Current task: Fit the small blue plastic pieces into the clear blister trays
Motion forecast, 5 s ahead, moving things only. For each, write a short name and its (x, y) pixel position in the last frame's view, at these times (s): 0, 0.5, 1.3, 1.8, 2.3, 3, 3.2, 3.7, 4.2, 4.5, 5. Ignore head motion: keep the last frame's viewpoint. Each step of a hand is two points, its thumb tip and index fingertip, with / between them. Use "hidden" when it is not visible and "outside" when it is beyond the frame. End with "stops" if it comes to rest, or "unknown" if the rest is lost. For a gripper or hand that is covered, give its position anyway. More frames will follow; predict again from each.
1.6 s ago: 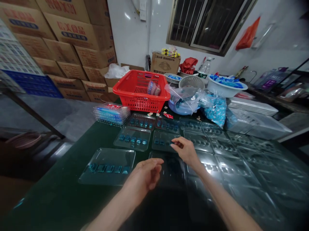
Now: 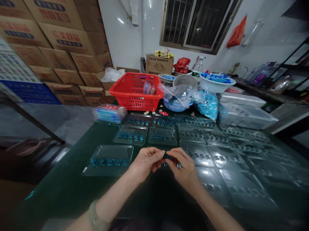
small blue plastic piece: (165, 155) (166, 162) (170, 162) (168, 164) (167, 161) (164, 159) (168, 139) stops
small blue plastic piece: hidden hidden hidden hidden hidden hidden hidden (164, 158) (173, 148) (169, 154) (178, 138)
left hand: (165, 151)/(164, 158) (166, 160)/(168, 162) (168, 171)/(170, 166) (166, 166)/(166, 166) (165, 161)/(164, 165) (164, 153)/(163, 156) (160, 148)/(160, 146) (162, 153)/(165, 153) (171, 149)/(172, 149) (170, 148)/(170, 154) (168, 151)/(169, 153)
right hand: (170, 159)/(166, 155) (167, 167)/(168, 166) (172, 169)/(178, 168) (170, 169)/(172, 159) (171, 162)/(172, 162) (167, 164)/(164, 160) (169, 142)/(169, 140) (168, 138)/(166, 138) (178, 150)/(177, 143) (173, 158)/(171, 153) (179, 142)/(177, 137)

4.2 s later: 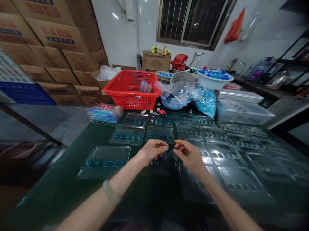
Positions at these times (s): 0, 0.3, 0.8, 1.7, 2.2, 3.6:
small blue plastic piece: (171, 147) (166, 154) (176, 137) (168, 135) (169, 134) (147, 159)
left hand: (169, 148)/(169, 149) (167, 147)/(167, 154) (165, 150)/(166, 152) (165, 136)/(167, 136) (165, 137)/(167, 139) (148, 162)/(152, 157)
right hand: (176, 150)/(174, 142) (171, 158)/(168, 153) (177, 140)/(175, 136) (173, 136)/(169, 136) (174, 136)/(170, 137) (151, 162)/(151, 157)

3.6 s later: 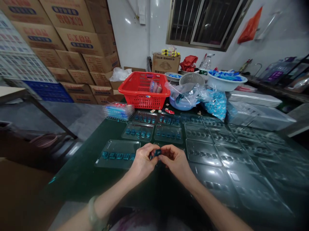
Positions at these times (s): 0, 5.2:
left hand: (158, 156)/(162, 151) (170, 105)/(173, 106)
right hand: (161, 156)/(161, 151) (194, 159)/(192, 149)

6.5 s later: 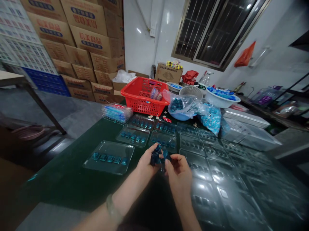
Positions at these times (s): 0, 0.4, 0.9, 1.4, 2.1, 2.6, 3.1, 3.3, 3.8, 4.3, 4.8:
handful of blue plastic pieces: (159, 157) (162, 162) (163, 164) (149, 154) (138, 158) (132, 155) (168, 154) stops
small blue plastic piece: hidden hidden (172, 159) (192, 166) (177, 167) (181, 146) (184, 125) (181, 125) stops
left hand: (159, 143)/(160, 148) (168, 152)/(166, 153) (168, 155)/(167, 154) (153, 149)/(151, 145) (142, 152)/(140, 149) (138, 153)/(136, 150) (168, 167)/(171, 160) (170, 173)/(174, 161) (160, 154)/(167, 155) (161, 155)/(165, 158) (159, 150)/(162, 153)
right hand: (168, 161)/(170, 158) (172, 162)/(170, 157) (175, 162)/(172, 158) (191, 169)/(189, 163) (178, 170)/(177, 161) (182, 148)/(181, 146) (184, 124)/(184, 124) (181, 126)/(181, 125) (179, 127)/(179, 126) (180, 127)/(180, 126) (181, 127)/(181, 123)

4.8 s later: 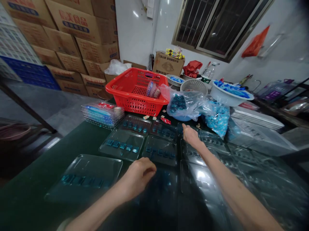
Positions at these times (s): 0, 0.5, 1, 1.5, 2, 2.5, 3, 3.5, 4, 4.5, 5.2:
small blue plastic piece: hidden (157, 167) (163, 165) (166, 161) (191, 152) (166, 173) (164, 183) (167, 183) (165, 184) (167, 181) (172, 167)
left hand: (154, 171)/(158, 175) (158, 165)/(160, 167) (163, 172)/(163, 164) (158, 169)/(164, 170) (158, 180)/(161, 191) (165, 175)/(165, 179) (164, 179)/(163, 186) (165, 180)/(165, 185) (163, 177)/(161, 180) (166, 175)/(159, 175) (170, 173)/(167, 163)
right hand: (183, 130)/(182, 125) (158, 173)/(155, 166) (164, 167)/(165, 162) (169, 161)/(169, 157) (191, 150)/(191, 145) (166, 176)/(168, 166) (171, 186)/(167, 178) (171, 183)/(174, 182) (168, 186)/(173, 185) (171, 190)/(171, 177) (177, 171)/(174, 168)

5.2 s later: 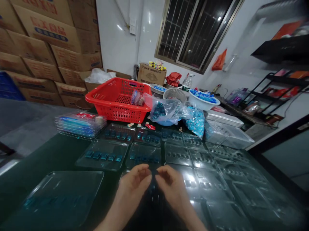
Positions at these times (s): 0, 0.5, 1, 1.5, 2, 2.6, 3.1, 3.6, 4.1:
small blue plastic piece: (154, 171) (171, 134) (168, 135) hidden hidden hidden hidden hidden hidden
small blue plastic piece: hidden hidden hidden hidden (134, 184) (132, 179) (136, 176) (135, 183) (145, 185)
left hand: (151, 175)/(149, 167) (140, 170)/(140, 164) (130, 162)/(132, 158) (134, 180)/(136, 182) (133, 187)/(134, 185) (133, 178)/(131, 179) (136, 178)/(130, 178) (133, 186)/(137, 181) (144, 191)/(143, 187)
right hand: (159, 174)/(157, 172) (171, 134)/(172, 133) (168, 138)/(169, 136) (157, 161)/(153, 155) (140, 185)/(135, 181) (136, 184)/(135, 183) (144, 174)/(137, 172) (149, 182)/(142, 171) (146, 191)/(145, 179)

